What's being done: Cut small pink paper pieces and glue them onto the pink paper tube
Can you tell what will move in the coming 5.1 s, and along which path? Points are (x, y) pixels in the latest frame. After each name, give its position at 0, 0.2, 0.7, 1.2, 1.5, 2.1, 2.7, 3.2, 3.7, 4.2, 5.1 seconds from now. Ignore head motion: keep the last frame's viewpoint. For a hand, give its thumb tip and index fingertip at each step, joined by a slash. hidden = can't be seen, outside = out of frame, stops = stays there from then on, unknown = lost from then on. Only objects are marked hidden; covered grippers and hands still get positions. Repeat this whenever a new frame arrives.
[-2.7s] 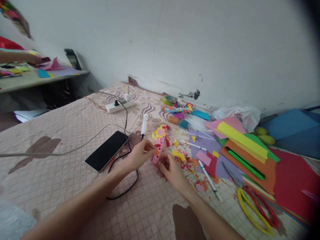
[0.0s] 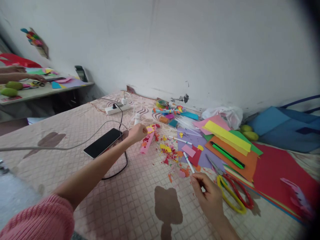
small pink paper piece: (189, 151) (189, 151) (189, 151) (189, 151) (189, 151) (189, 151) (189, 151) (189, 151) (189, 150) (189, 150) (181, 164)
left hand: (146, 134)/(147, 134) (145, 134)/(147, 135) (146, 134)/(146, 135) (147, 127)/(146, 127) (148, 126)/(148, 127) (149, 125)/(148, 126) (150, 122)/(148, 122) (161, 109)/(159, 110) (178, 186)/(181, 181) (181, 183)/(179, 178) (177, 168)/(175, 166)
right hand: (193, 180)/(191, 180) (194, 180)/(192, 180) (195, 179)/(193, 180) (195, 179)/(194, 180) (195, 179)/(193, 180) (152, 159)/(150, 156) (144, 154)/(140, 149) (142, 155)/(140, 151) (194, 150)/(193, 150) (192, 151)/(193, 150) (187, 164)/(190, 161)

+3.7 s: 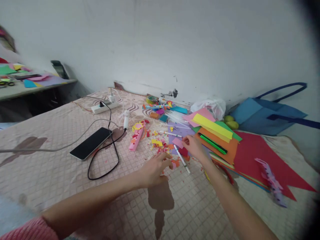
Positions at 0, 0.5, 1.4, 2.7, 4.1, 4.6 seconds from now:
small pink paper piece: (178, 143) (179, 143) (171, 156) (173, 164) (170, 163) (170, 162)
left hand: (168, 177)/(171, 172) (171, 173)/(170, 169) (167, 160)/(165, 159) (164, 169)/(171, 159) (166, 169)/(168, 167) (170, 169)/(166, 170)
right hand: (183, 142)/(182, 142) (181, 144)/(182, 142) (176, 155)/(179, 153) (178, 166)/(181, 165) (173, 172)/(173, 168) (174, 171)/(174, 172)

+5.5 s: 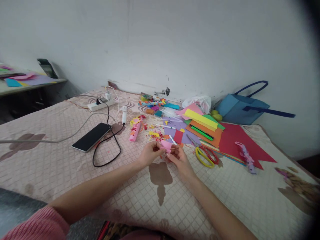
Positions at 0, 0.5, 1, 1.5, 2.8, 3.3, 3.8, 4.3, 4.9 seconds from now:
right hand: (168, 153)/(171, 147) (168, 153)/(172, 158) stops

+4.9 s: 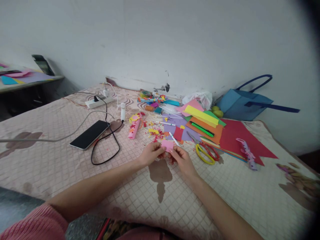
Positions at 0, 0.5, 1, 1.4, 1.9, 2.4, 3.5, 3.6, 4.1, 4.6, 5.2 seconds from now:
left hand: (167, 148)/(164, 154) (169, 152)/(166, 143) (169, 150)/(165, 150) (169, 151)/(165, 151) (169, 152)/(166, 150) (168, 151)/(164, 151) (168, 150)/(163, 151) (168, 150)/(163, 151) (168, 150)/(162, 150) (169, 151)/(163, 146) (168, 151)/(165, 146)
right hand: (170, 150)/(171, 155) (169, 151)/(172, 156) (170, 151)/(173, 147) (170, 151)/(172, 152) stops

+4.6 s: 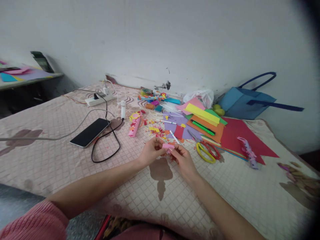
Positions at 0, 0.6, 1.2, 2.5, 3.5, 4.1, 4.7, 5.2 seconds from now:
left hand: (170, 149)/(164, 145) (169, 149)/(166, 145) (169, 149)/(166, 145) (169, 150)/(167, 146) (172, 153)/(168, 152) (168, 146)/(165, 151) (168, 146)/(165, 151) (168, 146)/(165, 148)

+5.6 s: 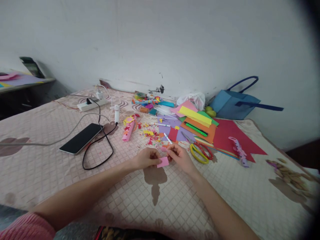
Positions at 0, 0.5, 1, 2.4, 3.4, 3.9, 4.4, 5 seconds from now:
small pink paper piece: (163, 161) (162, 154) (157, 142) (148, 131) (151, 133) (150, 133) (151, 133) (152, 135)
red and yellow handled scissors: (198, 149) (198, 149) (196, 148) (162, 171) (163, 168) stops
left hand: (164, 161)/(160, 161) (164, 156)/(157, 157) (156, 146)/(154, 146) (148, 135)/(148, 135) (152, 138)/(151, 139) (152, 138)/(150, 141) stops
right hand: (169, 149)/(169, 151) (165, 152)/(166, 158) (194, 148)/(202, 147) (168, 159)/(153, 177) (170, 155)/(156, 173) (170, 154)/(156, 170) (168, 157)/(159, 172) (170, 156)/(156, 171)

